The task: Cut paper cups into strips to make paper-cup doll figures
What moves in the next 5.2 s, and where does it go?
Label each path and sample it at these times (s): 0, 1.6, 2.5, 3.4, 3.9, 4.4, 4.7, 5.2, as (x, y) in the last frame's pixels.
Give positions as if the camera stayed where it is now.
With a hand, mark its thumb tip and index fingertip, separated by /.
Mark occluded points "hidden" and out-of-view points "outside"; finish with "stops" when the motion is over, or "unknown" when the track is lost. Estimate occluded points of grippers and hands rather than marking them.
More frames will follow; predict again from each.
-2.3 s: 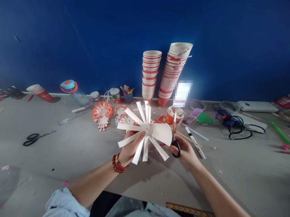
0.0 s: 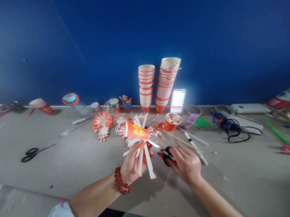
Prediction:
red and white paper cup cut into strips: (140, 137) (162, 153) (162, 156) (164, 157) (158, 150) (158, 149) (161, 158) (162, 158)
black-handled scissors: (162, 150) (183, 140) (184, 144) (184, 147) (179, 153) (176, 152) (174, 163) (174, 163)
left hand: (143, 142)/(144, 141) (157, 155)/(160, 151) (160, 158)/(164, 152) (160, 159)/(163, 155) (156, 153)/(159, 148) (154, 153)/(158, 151) (155, 160)/(160, 160) unknown
right hand: (167, 153)/(169, 156) (172, 147)/(172, 144) (170, 151)/(171, 148) (171, 152)/(171, 148) (176, 154)/(183, 156) (176, 153)/(176, 154) (170, 153)/(167, 145) (169, 154)/(167, 154)

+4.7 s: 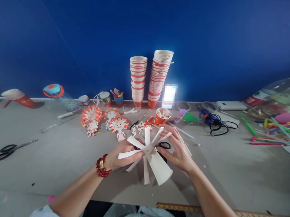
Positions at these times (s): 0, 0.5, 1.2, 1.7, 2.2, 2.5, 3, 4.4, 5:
red and white paper cup cut into strips: (149, 151) (150, 150) (148, 143) (149, 144) (148, 145) (148, 145) (147, 145) (147, 144) (145, 142)
right hand: (158, 146)/(156, 138) (157, 147)/(155, 147) (155, 145)/(153, 143) (155, 144)/(154, 143) (155, 146)/(153, 145) (155, 146)/(153, 146) (156, 147)/(154, 144) (154, 146)/(153, 145) (157, 144)/(154, 140)

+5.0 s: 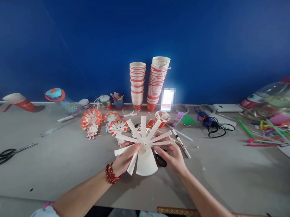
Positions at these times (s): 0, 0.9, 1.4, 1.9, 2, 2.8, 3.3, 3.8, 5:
red and white paper cup cut into strips: (145, 145) (142, 142) (139, 140) (139, 140) (139, 140) (138, 139) (142, 144) (142, 145) (146, 164)
left hand: (142, 144)/(142, 146) (138, 142)/(138, 143) (134, 140)/(134, 139) unknown
right hand: (157, 147)/(154, 143) (167, 141)/(165, 145) (168, 142)/(165, 145) (168, 141)/(172, 144) (168, 141)/(173, 144) (162, 144)/(166, 148) (170, 138)/(165, 138) (170, 139)/(170, 137) (165, 143)/(166, 151)

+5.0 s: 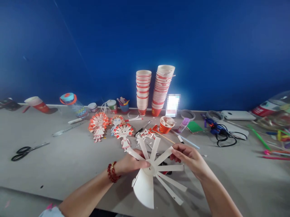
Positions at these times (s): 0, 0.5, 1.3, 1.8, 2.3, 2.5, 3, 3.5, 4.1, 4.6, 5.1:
red and white paper cup cut into strips: (150, 169) (150, 168) (148, 179) (148, 187) (147, 188) (147, 187) (146, 188) (144, 185) (150, 151) (148, 161) (148, 166)
left hand: (149, 165)/(153, 163) (149, 164)/(153, 163) (151, 171)/(153, 172) (154, 178)/(158, 179) (153, 180)/(156, 183) (155, 181)/(157, 182) (154, 181)/(152, 182) (154, 178)/(150, 178) (139, 156)/(149, 138) (150, 159)/(154, 153) (151, 165)/(155, 158)
right hand: (170, 149)/(171, 157) (170, 148)/(176, 149) (166, 151)/(169, 156) (163, 153)/(161, 159) (161, 158)/(165, 157) (162, 150)/(158, 154) (151, 152)/(155, 155) unknown

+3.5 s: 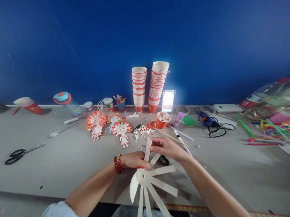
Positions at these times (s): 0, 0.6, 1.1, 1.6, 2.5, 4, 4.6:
red and white paper cup cut into strips: (144, 176) (148, 145) (147, 155) (147, 159) (144, 150) (138, 137) (142, 146)
black-handled scissors: (159, 157) (159, 157) (159, 157) (159, 157) (159, 157) (169, 136) (168, 129)
left hand: (153, 169)/(149, 170) (138, 150)/(147, 133) (148, 152)/(152, 147) (149, 158)/(153, 152) (146, 147)/(146, 140) (134, 144)/(139, 131) (136, 142)/(148, 141)

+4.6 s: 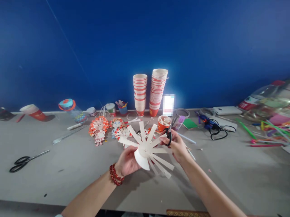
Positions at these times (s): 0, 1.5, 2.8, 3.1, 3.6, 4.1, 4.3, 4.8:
red and white paper cup cut into strips: (145, 150) (141, 141) (140, 144) (135, 140) (133, 140) stops
black-handled scissors: (169, 132) (179, 140) (177, 146) (174, 141) (162, 150) stops
left hand: (139, 146)/(151, 145) (133, 169)/(140, 142) (138, 142)/(144, 141) (133, 140)/(138, 137) (130, 139)/(134, 133) stops
right hand: (160, 137)/(163, 133) (166, 141)/(170, 139) (165, 145)/(169, 143) (167, 144)/(165, 144) (160, 154)/(159, 157) (159, 152)/(162, 158) (158, 154)/(162, 158) (158, 152)/(165, 158)

